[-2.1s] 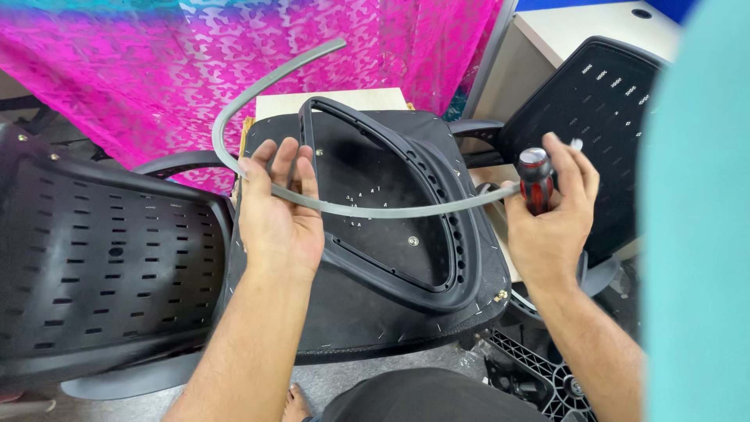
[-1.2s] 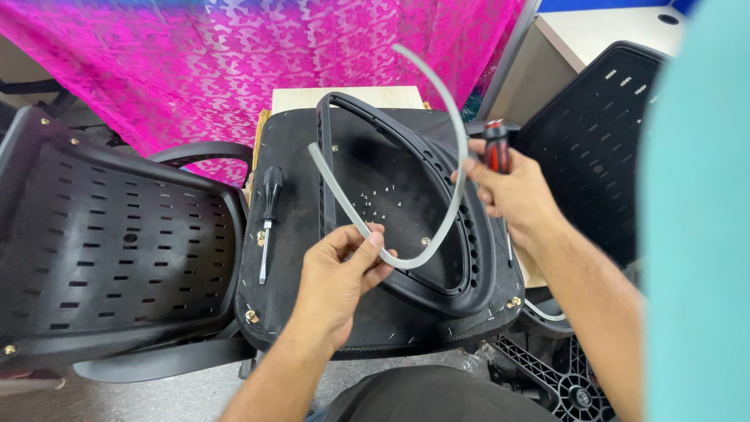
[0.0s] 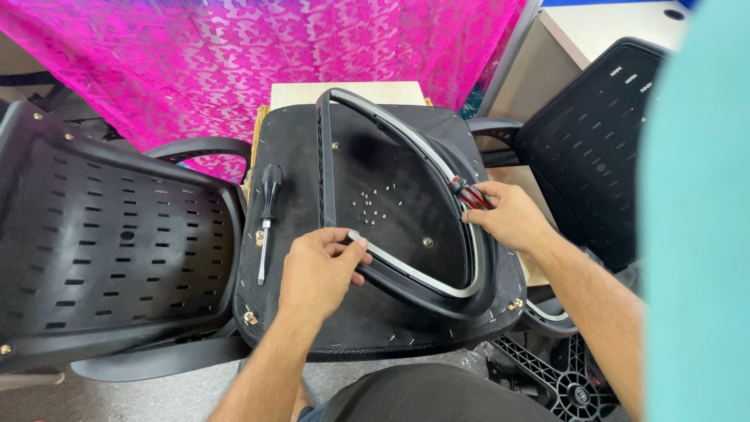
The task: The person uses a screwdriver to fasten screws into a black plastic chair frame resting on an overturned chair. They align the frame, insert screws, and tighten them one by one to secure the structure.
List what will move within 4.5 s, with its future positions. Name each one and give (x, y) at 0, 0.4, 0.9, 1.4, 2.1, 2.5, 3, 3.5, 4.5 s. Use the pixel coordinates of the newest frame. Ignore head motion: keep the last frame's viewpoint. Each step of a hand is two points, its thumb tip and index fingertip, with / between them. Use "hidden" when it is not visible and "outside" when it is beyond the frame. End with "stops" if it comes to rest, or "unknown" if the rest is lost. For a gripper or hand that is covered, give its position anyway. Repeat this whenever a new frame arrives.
red and black screwdriver: (478, 202) (474, 209) (446, 239) (412, 246) (414, 233) (415, 259) (434, 242) (491, 265) (468, 266)
left hand: (363, 242)/(360, 241) (361, 240)/(350, 241) (353, 231)/(347, 232) (359, 232)/(360, 224) (359, 239)/(356, 238) (360, 232)/(359, 234) (357, 231)/(355, 233) (392, 244)/(392, 234) (355, 224)/(352, 227)
right hand: (464, 219)/(462, 198) (462, 222)/(465, 208) (422, 258)/(427, 239) (396, 262)/(396, 244) (393, 246)/(388, 221) (405, 274)/(396, 232) (424, 248)/(424, 207) (485, 280)/(492, 241) (453, 276)/(452, 237)

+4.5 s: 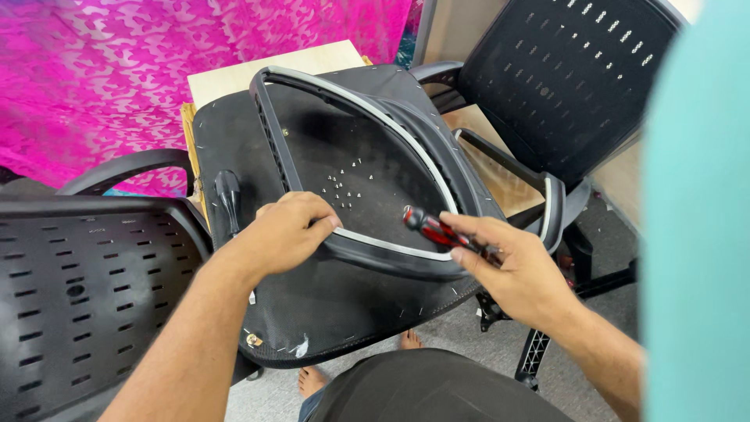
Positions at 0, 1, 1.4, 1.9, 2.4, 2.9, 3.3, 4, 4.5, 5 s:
grey curved trim strip: (424, 154) (418, 156) (419, 159) (423, 169) (420, 165) (424, 164) (423, 165) (421, 163) (418, 159) (411, 157)
black plastic armrest frame: (446, 168) (439, 168) (440, 170) (443, 178) (441, 176) (444, 174) (443, 170) (441, 170) (436, 165) (429, 163)
red and black screwdriver: (466, 243) (418, 252) (490, 247) (548, 219) (554, 211) (508, 220) (494, 167) (456, 117) (429, 85) (400, 61)
left hand: (334, 223)/(331, 225) (329, 238)/(330, 235) (336, 229)/(341, 217) (445, 264)/(428, 262) (440, 265)/(432, 262) (441, 269)/(436, 262) (444, 275)/(435, 267) (447, 280)/(438, 277) (451, 281)/(441, 274) (427, 221)/(418, 212)
right hand: (453, 257)/(442, 215) (409, 262)/(392, 231) (494, 223)/(464, 212) (538, 230)/(517, 209) (535, 224)/(539, 203) (492, 230)/(497, 211) (474, 176)/(479, 160) (442, 128)/(449, 113) (414, 98)/(419, 85) (388, 76)/(396, 65)

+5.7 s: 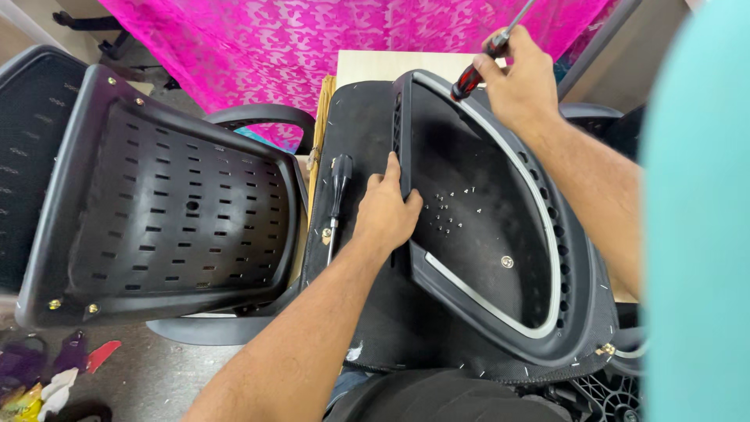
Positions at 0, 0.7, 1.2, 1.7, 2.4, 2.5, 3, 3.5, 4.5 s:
grey curved trim strip: (530, 185) (527, 191) (550, 217) (559, 196) hidden hidden hidden hidden hidden
black plastic armrest frame: (548, 197) (547, 201) (568, 230) (574, 208) (611, 10) (650, 59) (567, 187) (535, 217) (545, 214)
red and black screwdriver: (495, 46) (655, 118) (605, 148) (725, 181) outside outside (651, 336) (607, 327) (617, 301)
left hand: (416, 195)/(387, 153) (416, 186)/(377, 158) (439, 173)/(398, 145) (439, 151)/(418, 115) (543, 139)/(562, 80) (518, 193)/(547, 148) (470, 258)/(491, 250) (441, 292)/(448, 259) (436, 208)/(441, 203)
right hand: (477, 57)/(492, 46) (672, 77)/(672, 70) (601, 132)/(623, 123) (713, 169)/(719, 158) outside outside (668, 268)/(614, 264) (578, 309)/(578, 324) (636, 300)/(600, 274)

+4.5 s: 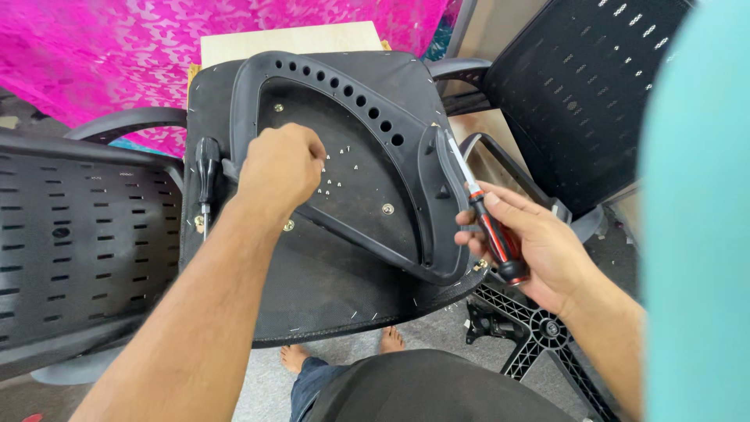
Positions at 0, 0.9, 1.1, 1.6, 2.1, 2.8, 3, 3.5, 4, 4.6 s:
red and black screwdriver: (480, 207) (473, 218) (478, 222) (488, 224) (486, 235) (525, 236) (510, 238) (499, 243) (490, 238) (484, 237)
small silver screw: hidden (390, 167) (392, 170) (395, 180) (401, 176) (443, 251) (432, 254) (429, 257) (425, 256) (422, 257)
left hand: (312, 161)/(318, 155) (379, 160)/(388, 167) (385, 163)/(394, 171) (390, 176)/(396, 181) (396, 175)/(406, 176) (373, 210)/(362, 199) (371, 217)/(364, 208) (371, 220)/(367, 211) (373, 222)/(370, 213) (376, 223)/(372, 216)
right hand: (490, 201)/(467, 189) (490, 237)/(470, 212) (493, 239)/(473, 213) (502, 250)/(487, 212) (504, 244)/(481, 225) (553, 238)/(558, 210) (532, 242)/(540, 217) (503, 250)/(516, 229) (523, 236)/(520, 188) (512, 239)/(524, 180)

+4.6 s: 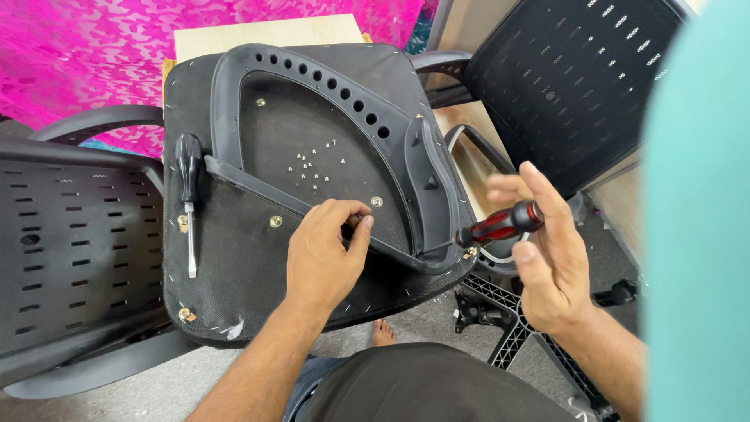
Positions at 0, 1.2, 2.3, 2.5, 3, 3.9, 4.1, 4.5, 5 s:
red and black screwdriver: (478, 233) (469, 230) (465, 233) (465, 233) (462, 230) (456, 230) (456, 225) (462, 222) (462, 230)
left hand: (368, 222)/(365, 215) (367, 219)/(364, 214) (367, 221)/(362, 214) (367, 219)/(363, 213) (377, 224)/(372, 218) (406, 280)/(398, 258) (406, 282)/(401, 255) (407, 282)/(400, 258) (404, 282)/(397, 261)
right hand: (505, 235)/(517, 177) (491, 236)/(511, 174) (482, 229)/(491, 187) (486, 238)/(494, 174) (480, 233)/(478, 190) (463, 238)/(468, 190) (474, 229)/(468, 175) (448, 223)/(472, 185) (471, 236)/(485, 199)

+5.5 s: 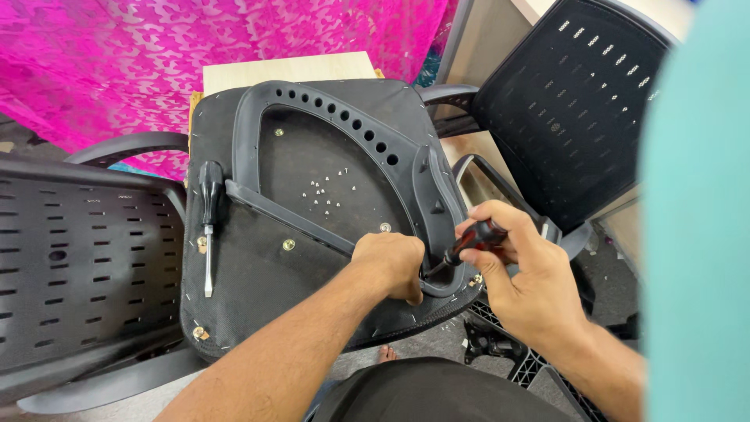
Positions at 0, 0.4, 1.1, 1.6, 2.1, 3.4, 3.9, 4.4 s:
red and black screwdriver: (462, 247) (475, 244) (514, 222) (507, 200) (506, 189) (523, 186) (478, 200) (467, 200)
small silver screw: hidden hidden hidden (382, 181) (404, 188) (424, 184) (422, 220) (414, 225)
left hand: (411, 304)/(404, 282) (419, 305)/(403, 272) (329, 201)/(330, 188) (379, 178)/(380, 182) (395, 187)/(401, 188) (412, 187)/(421, 185) (412, 206)/(410, 208) (408, 206)/(409, 208)
right hand: (474, 252)/(479, 211) (482, 243)/(498, 195) (547, 214)/(582, 175) (567, 198)/(602, 172) (567, 191)/(606, 169) (553, 191)/(602, 168) (480, 202)/(514, 165) (465, 204)/(495, 157)

